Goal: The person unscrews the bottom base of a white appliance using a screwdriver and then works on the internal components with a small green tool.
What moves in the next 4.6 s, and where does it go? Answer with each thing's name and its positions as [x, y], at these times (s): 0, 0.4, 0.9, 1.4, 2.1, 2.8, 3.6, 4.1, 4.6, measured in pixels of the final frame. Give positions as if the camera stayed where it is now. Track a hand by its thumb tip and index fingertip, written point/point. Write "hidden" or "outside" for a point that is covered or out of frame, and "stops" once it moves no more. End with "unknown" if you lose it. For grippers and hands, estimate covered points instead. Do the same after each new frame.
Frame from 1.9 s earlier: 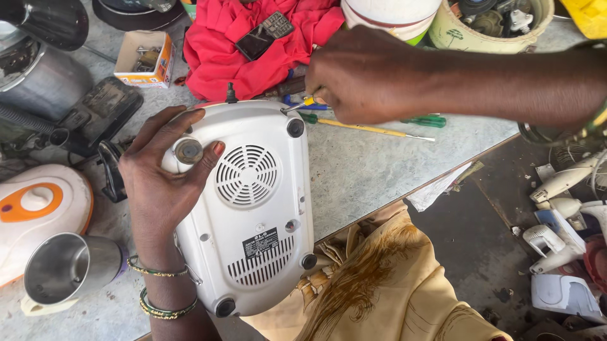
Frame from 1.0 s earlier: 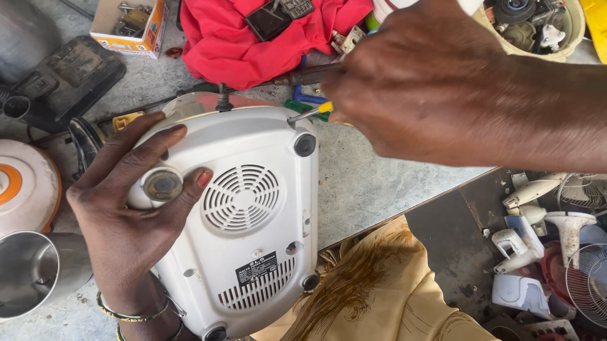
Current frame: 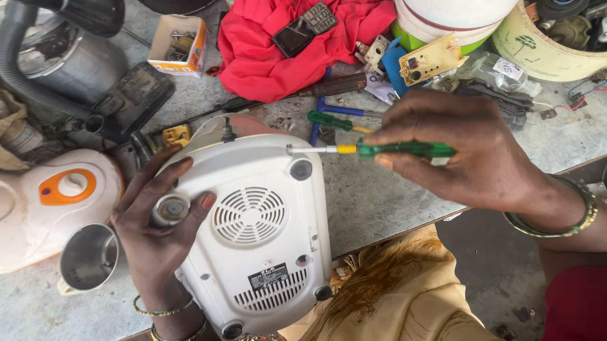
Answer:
white mixer grinder base: [249, 229] [257, 217] [255, 211] [254, 211] [249, 217] [256, 215] [253, 205] [246, 205] [256, 203]
green-handled reversible screwdriver: [389, 149] [373, 157] [376, 165] [344, 179] [316, 157] [322, 156] [328, 154] [330, 159] [323, 148]
screwdriver shaft with yellow collar: [324, 150] [336, 153] [331, 159] [325, 162] [307, 153] [310, 152] [314, 151] [314, 152] [314, 146]
left hand: [215, 197]/[185, 162] [226, 203]/[197, 166] [227, 206]/[198, 171] [226, 207]/[198, 173] [218, 201]/[189, 168] [223, 202]/[196, 172] [219, 211]/[194, 178] [209, 227]/[186, 194] [224, 215]/[199, 179]
right hand: [387, 161]/[378, 138] [394, 180]/[385, 159] [404, 199]/[378, 167] [384, 254]/[356, 191] [369, 186]/[339, 146] [362, 178]/[356, 141] [394, 175]/[390, 157] [371, 197]/[352, 146] [377, 180]/[370, 144]

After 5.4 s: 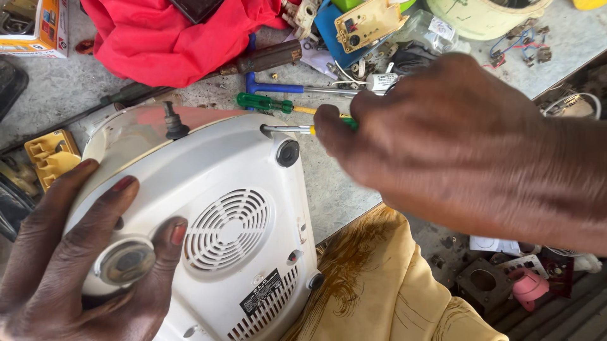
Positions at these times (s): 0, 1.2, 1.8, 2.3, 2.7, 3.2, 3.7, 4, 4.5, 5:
white mixer grinder base: [204, 223] [187, 241] [180, 232] [179, 229] [179, 228] [175, 229] [176, 222] [170, 218] [176, 205] [190, 217]
green-handled reversible screwdriver: [345, 125] [302, 146] [293, 165] [237, 151] [232, 146] [413, 123] [434, 91] [397, 157] [360, 160] [335, 170]
screwdriver shaft with yellow collar: [289, 129] [265, 139] [246, 168] [233, 162] [229, 157] [316, 142] [352, 126] [304, 172] [290, 166] [280, 170]
left hand: [185, 238]/[175, 221] [145, 237]/[78, 207] [142, 278]/[79, 254] [137, 280]/[78, 260] [136, 275]/[74, 251] [142, 272]/[81, 249] [150, 268]/[92, 243] [142, 267]/[84, 243] [154, 261]/[84, 232] [95, 265]/[96, 228]
right hand: [377, 146]/[346, 104] [350, 172]/[330, 147] [336, 212]/[295, 146] [318, 198]/[270, 129] [313, 208]/[275, 133] [410, 154]/[387, 124] [461, 69]/[433, 47] [419, 170]/[412, 143] [375, 187]/[374, 144] [351, 201]/[359, 164]

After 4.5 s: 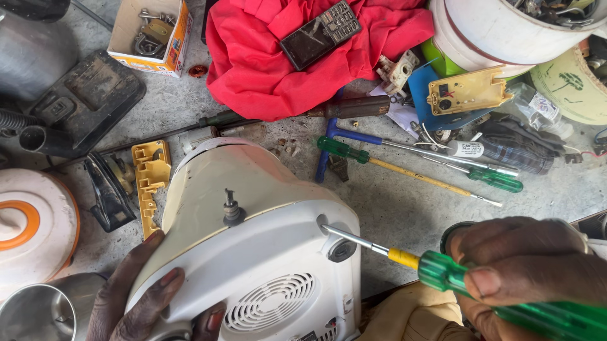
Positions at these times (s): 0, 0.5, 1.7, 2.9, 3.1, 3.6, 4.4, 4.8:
white mixer grinder base: [251, 248] [249, 246] [254, 265] [223, 280] [235, 281] [266, 304] [303, 335] [270, 298]
green-handled reversible screwdriver: [465, 281] [433, 282] [470, 257] [325, 183] stops
screwdriver shaft with yellow collar: [373, 246] [362, 248] [349, 220] [352, 210] stops
small green screwdriver with thin steel shaft: [484, 175] [484, 175] [484, 175] [484, 175] [488, 192] [519, 230] [546, 242] [456, 182]
left hand: [219, 294]/[179, 267] [167, 280]/[169, 237] [213, 285]/[172, 252] [137, 250]/[117, 221] [142, 251]/[125, 221] [190, 272]/[145, 248] outside/[229, 325] [218, 336]/[189, 322]
right hand: [473, 310]/[481, 264] [441, 314]/[461, 282] [430, 260]/[428, 244] [459, 160]/[464, 155] [465, 179]/[469, 165] [485, 208]/[502, 201] [492, 213]/[501, 201] [424, 172]/[432, 163]

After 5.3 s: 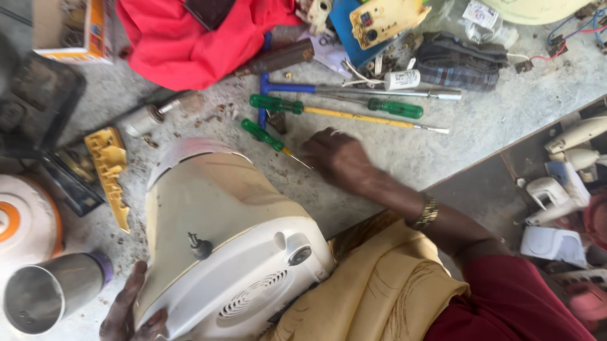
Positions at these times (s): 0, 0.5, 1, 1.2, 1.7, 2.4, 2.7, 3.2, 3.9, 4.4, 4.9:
green-handled reversible screwdriver: [265, 136] [266, 102] [237, 38] [165, 2] [261, 51] [282, 61] [266, 35] [230, 20] [260, 67] [262, 76] [255, 68]
screwdriver shaft with yellow collar: [297, 159] [302, 120] [297, 112] [352, 117] [419, 114] [386, 161] [361, 81] [353, 68] [289, 137] [296, 129] [289, 136]
left hand: [166, 293]/[127, 274] [118, 113]/[79, 18] [200, 3]/outside outside [223, 15]/[253, 1] [240, 23]/[272, 17] [216, 6]/[237, 6] outside [252, 46]/outside [252, 72]/[260, 23] [258, 44]/[262, 3]
right hand: [312, 159]/[309, 149] [315, 128]/[315, 131] [325, 131]/[316, 155] [351, 137]/[339, 149] [371, 115]/[425, 70] [337, 133]/[358, 119] [325, 125]/[380, 24] [389, 89]/[402, 60] [323, 146]/[321, 171] [323, 145]/[314, 161] [321, 128]/[311, 118]

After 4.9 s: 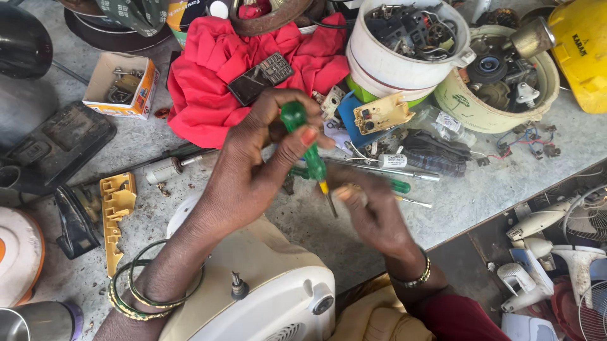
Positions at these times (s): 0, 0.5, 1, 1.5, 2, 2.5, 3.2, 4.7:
white mixer grinder base: [256, 284] [256, 284] [256, 284] [256, 284] [256, 284] [234, 305] [248, 303] [263, 317]
green-handled reversible screwdriver: [306, 147] [314, 167] [302, 145] [310, 160] [323, 158] [431, 263] [396, 286] [369, 253]
screwdriver shaft with yellow collar: [328, 198] [326, 187] [324, 179] [309, 191] [330, 232] [347, 266] [339, 272] [328, 248]
left hand: [308, 131]/[310, 105] [316, 167]/[326, 134] [304, 138]/[307, 106] [319, 165]/[329, 128] [318, 176]/[327, 123] outside/[264, 270] [277, 315]/[278, 252] [272, 298]/[276, 254]
right hand: [333, 196]/[322, 187] [335, 192]/[323, 211] [331, 187]/[316, 197] [311, 192]/[317, 167] [312, 183]/[316, 165] [453, 276]/[452, 251] [421, 291]/[418, 285] [361, 262]/[378, 271]

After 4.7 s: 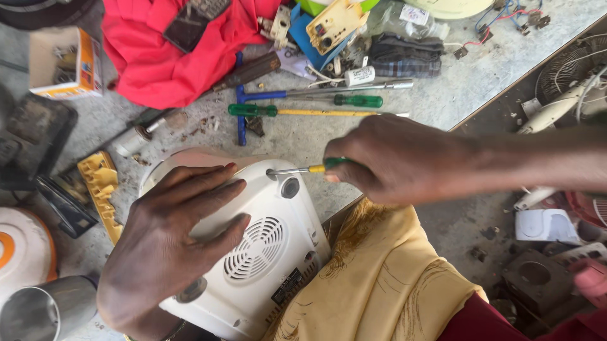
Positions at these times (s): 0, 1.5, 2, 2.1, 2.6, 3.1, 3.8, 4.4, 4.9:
white mixer grinder base: [242, 242] [223, 247] [234, 257] [234, 258] [233, 257] [234, 256] [225, 254] [232, 259] [232, 258]
green-handled reversible screwdriver: [340, 166] [311, 217] [331, 198] [335, 203] [332, 208] [325, 207] [307, 213] [326, 194] [307, 207]
screwdriver shaft with yellow collar: [298, 170] [269, 212] [274, 203] [276, 204] [276, 207] [268, 206] [266, 209] [277, 199] [277, 205]
left hand: [245, 223]/[239, 183] [221, 277]/[226, 252] [228, 262]/[217, 209] [225, 261]/[212, 206] [223, 259]/[205, 201] [228, 259]/[209, 201] [230, 266]/[222, 217] [230, 258]/[225, 219] [227, 263]/[222, 223]
right hand: [332, 176]/[352, 181] [308, 225]/[300, 202] [329, 213]/[296, 188] [329, 217]/[301, 196] [317, 221]/[280, 207] [319, 219]/[278, 209] [341, 264]/[302, 216] [311, 215]/[339, 205] [326, 230]/[346, 221]

